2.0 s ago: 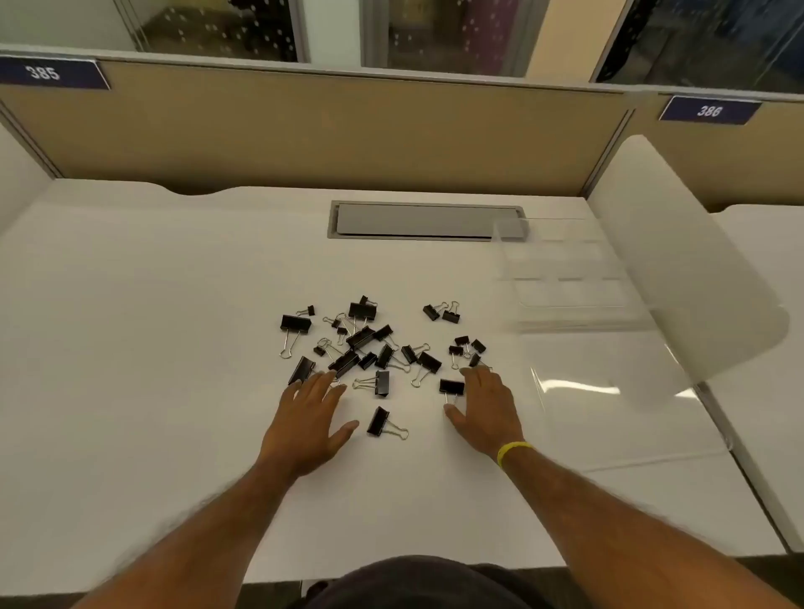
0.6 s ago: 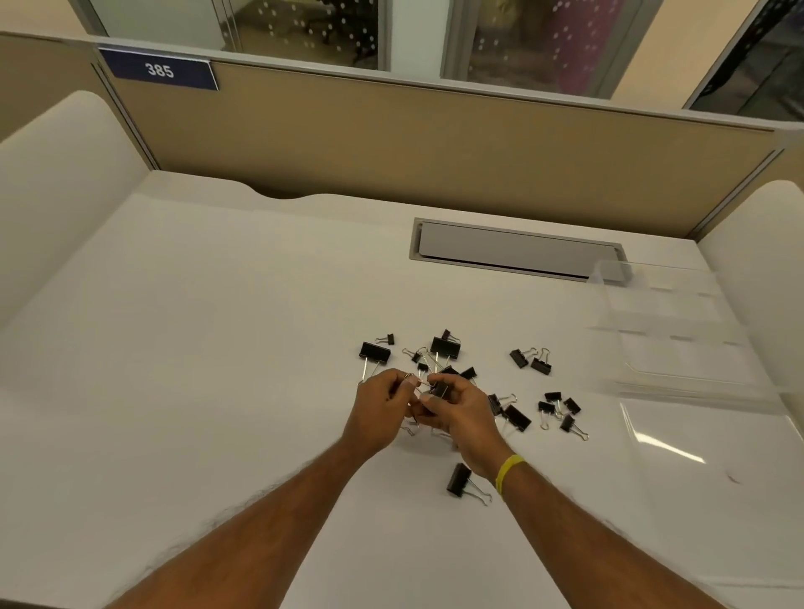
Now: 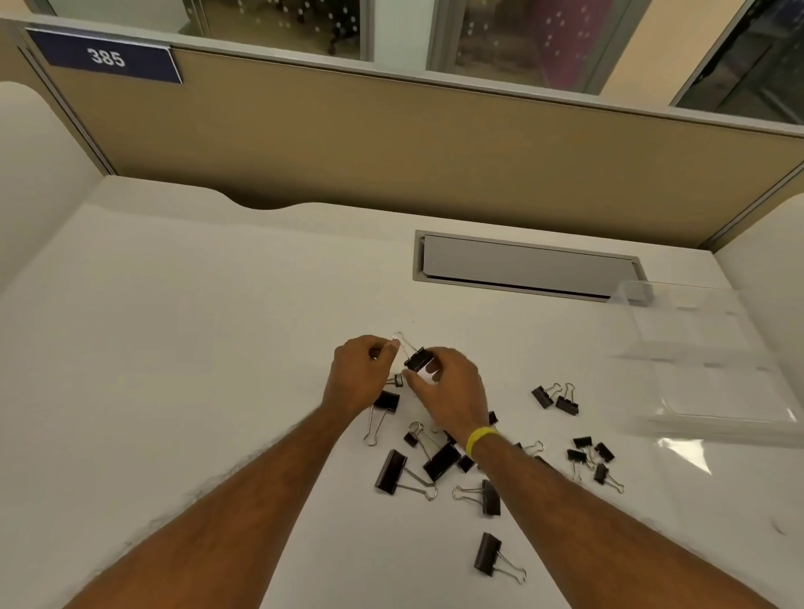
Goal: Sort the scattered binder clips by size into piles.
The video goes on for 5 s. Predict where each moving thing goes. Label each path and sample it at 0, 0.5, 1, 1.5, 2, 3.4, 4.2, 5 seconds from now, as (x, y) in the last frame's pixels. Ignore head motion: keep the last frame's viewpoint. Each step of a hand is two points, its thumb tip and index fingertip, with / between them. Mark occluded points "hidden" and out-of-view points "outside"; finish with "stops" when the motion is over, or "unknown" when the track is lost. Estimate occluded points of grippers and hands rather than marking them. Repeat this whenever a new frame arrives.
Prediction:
medium black binder clip: (418, 359) (445, 320) stops
large black binder clip: (386, 403) (386, 403) (385, 398) (377, 395) (351, 374) (337, 338) stops
large black binder clip: (458, 389) (458, 389) (458, 389) (453, 390) (462, 375) (365, 338) stops
large black binder clip: (392, 472) (392, 472) (392, 472) (392, 472) (392, 472) (392, 472) (394, 472) (360, 500)
left hand: (394, 339)/(393, 353) (367, 358)/(361, 351) (404, 396)/(375, 374) (387, 394)/(368, 376) (360, 363)/(355, 379) (341, 330)/(318, 326) (402, 474)/(402, 433) (365, 514)/(370, 478)
right hand: (405, 368)/(419, 358) (434, 324)/(458, 315) (440, 354)/(444, 344) (443, 375)/(477, 374) (447, 377)/(472, 368) (368, 312)/(375, 345) (422, 408)/(428, 411) (421, 490)/(437, 455)

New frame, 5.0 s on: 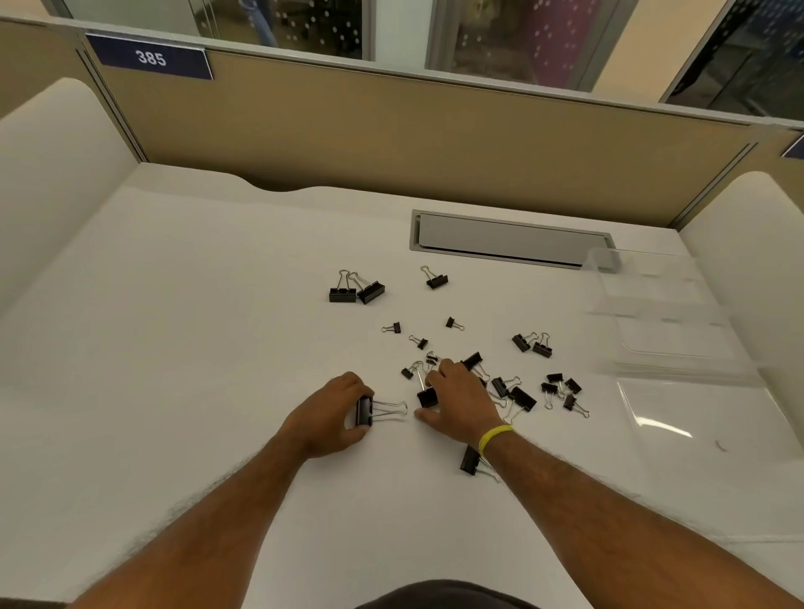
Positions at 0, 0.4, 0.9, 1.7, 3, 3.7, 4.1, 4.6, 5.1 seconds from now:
large black binder clip: (364, 411) (338, 362) (320, 298) (334, 287) (319, 284) stops
large black binder clip: (427, 397) (422, 391) (393, 303) (370, 288) stops
large black binder clip: hidden hidden hidden hidden (463, 372) (457, 366) (423, 363) (375, 303) (348, 283)
left hand: (369, 424)/(373, 398) (352, 375)/(333, 345) (333, 299)/(320, 294) (343, 294)/(328, 276) (419, 401)/(400, 359) (421, 374)/(406, 359) (420, 362)/(414, 362) (351, 321)/(353, 326) (325, 317)/(323, 314)
right hand: (415, 408)/(429, 384) (415, 398)/(425, 386) (381, 305)/(388, 299) (363, 297)/(373, 277) (468, 391)/(478, 357) (443, 379)/(459, 352) (408, 385)/(423, 353) (365, 313)/(379, 300) (338, 282)/(355, 274)

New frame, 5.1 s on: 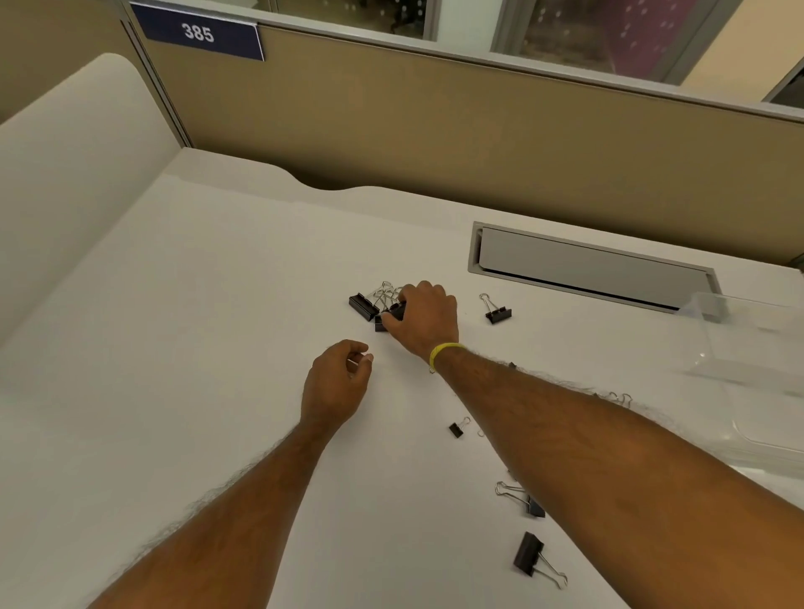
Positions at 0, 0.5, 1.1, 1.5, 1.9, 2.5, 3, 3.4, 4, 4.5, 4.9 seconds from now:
medium black binder clip: (534, 506) (534, 506) (534, 506) (537, 502) (533, 499) (489, 457) (498, 483) (519, 500) (510, 381) (503, 317) (489, 310)
medium black binder clip: (529, 554) (529, 554) (529, 554) (529, 554) (529, 554) (530, 557) (536, 529) (538, 507) (530, 386) (524, 312) (503, 313)
left hand: (367, 355)/(365, 348) (404, 385)/(400, 371) (468, 438)/(468, 422) (490, 465)/(489, 445) (494, 469)/(484, 465) (498, 464)/(490, 467) (506, 485)/(502, 489) (526, 493)/(535, 495) (521, 378)/(528, 385) (494, 310)/(499, 319) (476, 302)/(475, 314)
right hand: (385, 312)/(405, 301) (415, 366)/(427, 333) (563, 452)/(559, 439) (527, 521)/(537, 482) (514, 517)/(534, 488) (521, 567)/(537, 510) (535, 553)/(542, 516) (542, 526)/(536, 483) (522, 396)/(528, 372) (523, 320)/(523, 306) (517, 316)/(519, 306)

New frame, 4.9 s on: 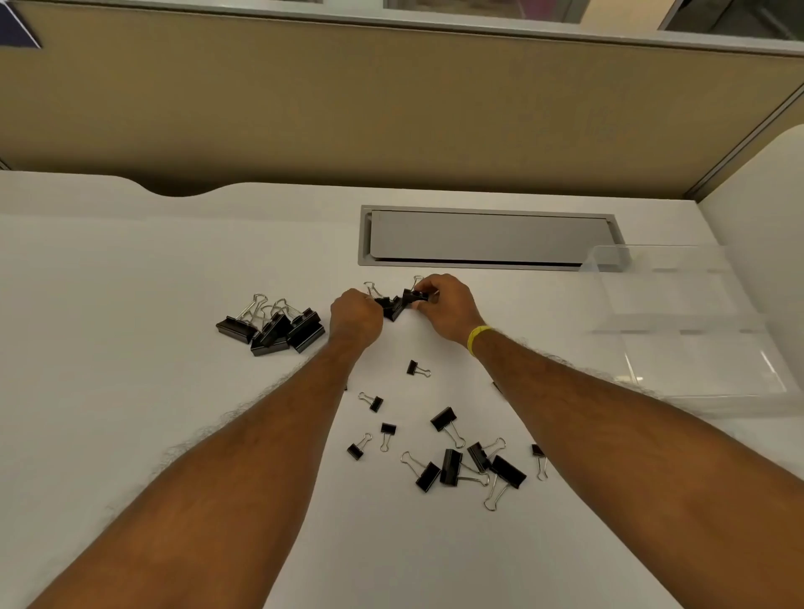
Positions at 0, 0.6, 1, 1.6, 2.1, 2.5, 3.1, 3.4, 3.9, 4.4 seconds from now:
medium black binder clip: (507, 472) (507, 472) (507, 472) (510, 480) (500, 492) (432, 484) (364, 436) (394, 433) (408, 392) (378, 302)
medium black binder clip: (451, 467) (451, 467) (451, 467) (451, 467) (451, 467) (451, 467) (461, 468) (457, 420) (439, 371) (431, 306)
left hand: (365, 300)/(369, 312) (382, 315)/(368, 297) (409, 385)/(398, 345) (409, 474)/(413, 443) (449, 489)/(435, 514) (422, 461)/(425, 455) (375, 445)/(380, 442) (392, 436)/(393, 425) (404, 390)/(406, 381) (393, 295)/(389, 296)
right hand: (415, 306)/(416, 294) (438, 319)/(428, 290) (469, 377)/(460, 343) (527, 507)/(503, 457) (485, 515)/(504, 484) (439, 515)/(454, 461) (452, 489)/(462, 455) (443, 434)/(460, 421) (433, 362)/(431, 378) (422, 300)/(433, 299)

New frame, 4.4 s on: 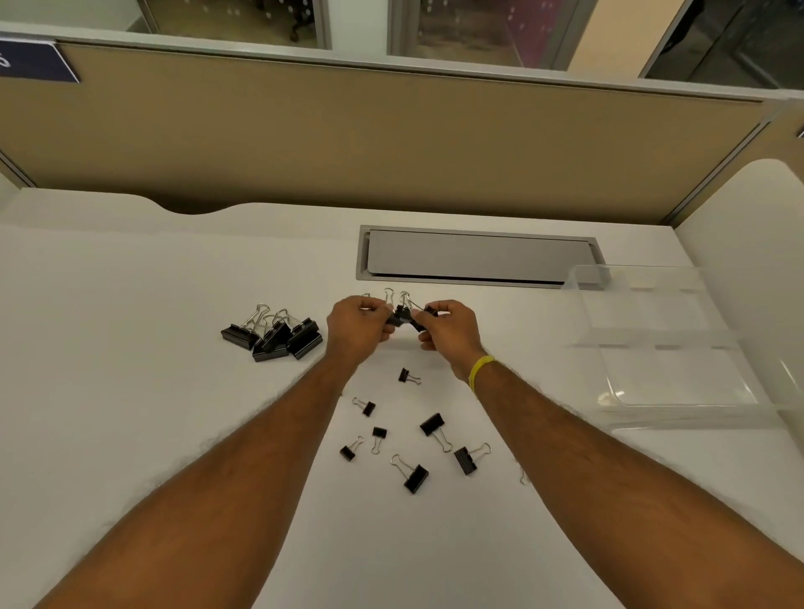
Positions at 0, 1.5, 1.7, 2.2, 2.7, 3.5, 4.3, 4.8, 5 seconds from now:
small black binder clip: (466, 461) (466, 461) (466, 461) (463, 465) (457, 475) (394, 437) (411, 375) (463, 332) (468, 335)
small black binder clip: (432, 424) (432, 424) (432, 424) (432, 424) (432, 424) (434, 427) (449, 385) (484, 331) (484, 330)
left hand: (387, 306)/(384, 307) (388, 412)/(376, 366) (392, 444)/(381, 393) (419, 491)/(413, 440) (429, 483)/(427, 440) (411, 440)/(407, 426) (424, 369)/(419, 358) (459, 327)/(460, 329) (465, 324)/(464, 321)
right hand: (414, 311)/(424, 311) (442, 394)/(443, 353) (456, 427)/(452, 393) (474, 483)/(464, 450) (457, 496)/(465, 458) (433, 462)/(442, 423) (444, 390)/(458, 380) (477, 337)/(487, 323) (477, 339)/(487, 317)

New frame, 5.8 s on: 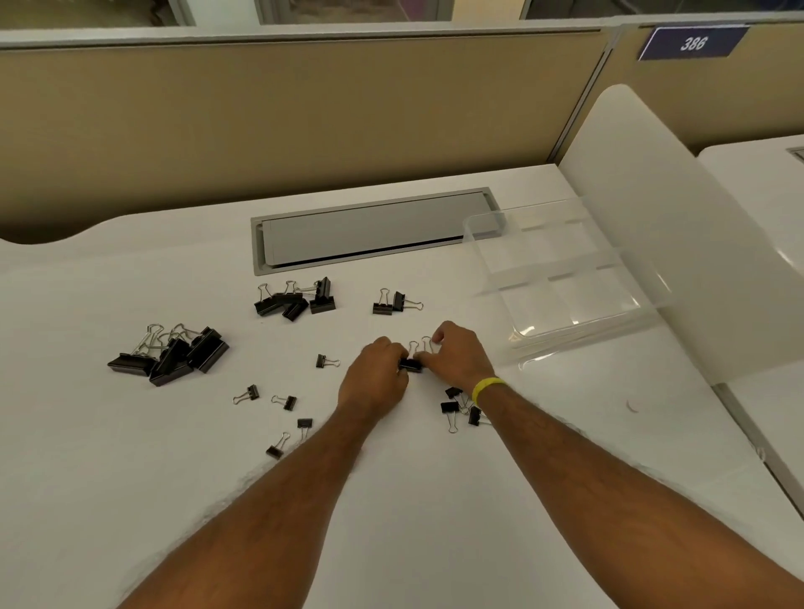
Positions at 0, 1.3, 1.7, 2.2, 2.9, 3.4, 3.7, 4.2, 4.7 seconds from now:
small black binder clip: (404, 363) (386, 321) (382, 327) stops
small black binder clip: (416, 365) (406, 322) stops
small black binder clip: (349, 456) (349, 456) (349, 456) (347, 456) (345, 456) (375, 407) (393, 380) (406, 323) (412, 306)
left hand: (404, 369)/(405, 354) (364, 326)/(381, 302) (368, 381)/(369, 349) (382, 478)/(365, 427) (312, 525)/(304, 492) (318, 472)/(312, 445) (330, 443)/(325, 419) (343, 407)/(338, 386) (339, 402)/(334, 384)
right hand: (418, 354)/(436, 343) (421, 325)/(419, 315) (432, 364)/(421, 350) (397, 480)/(397, 428) (333, 478)/(352, 434) (366, 422)/(378, 405) (379, 391)/(398, 377) (394, 328)/(412, 321) (404, 313)/(420, 296)

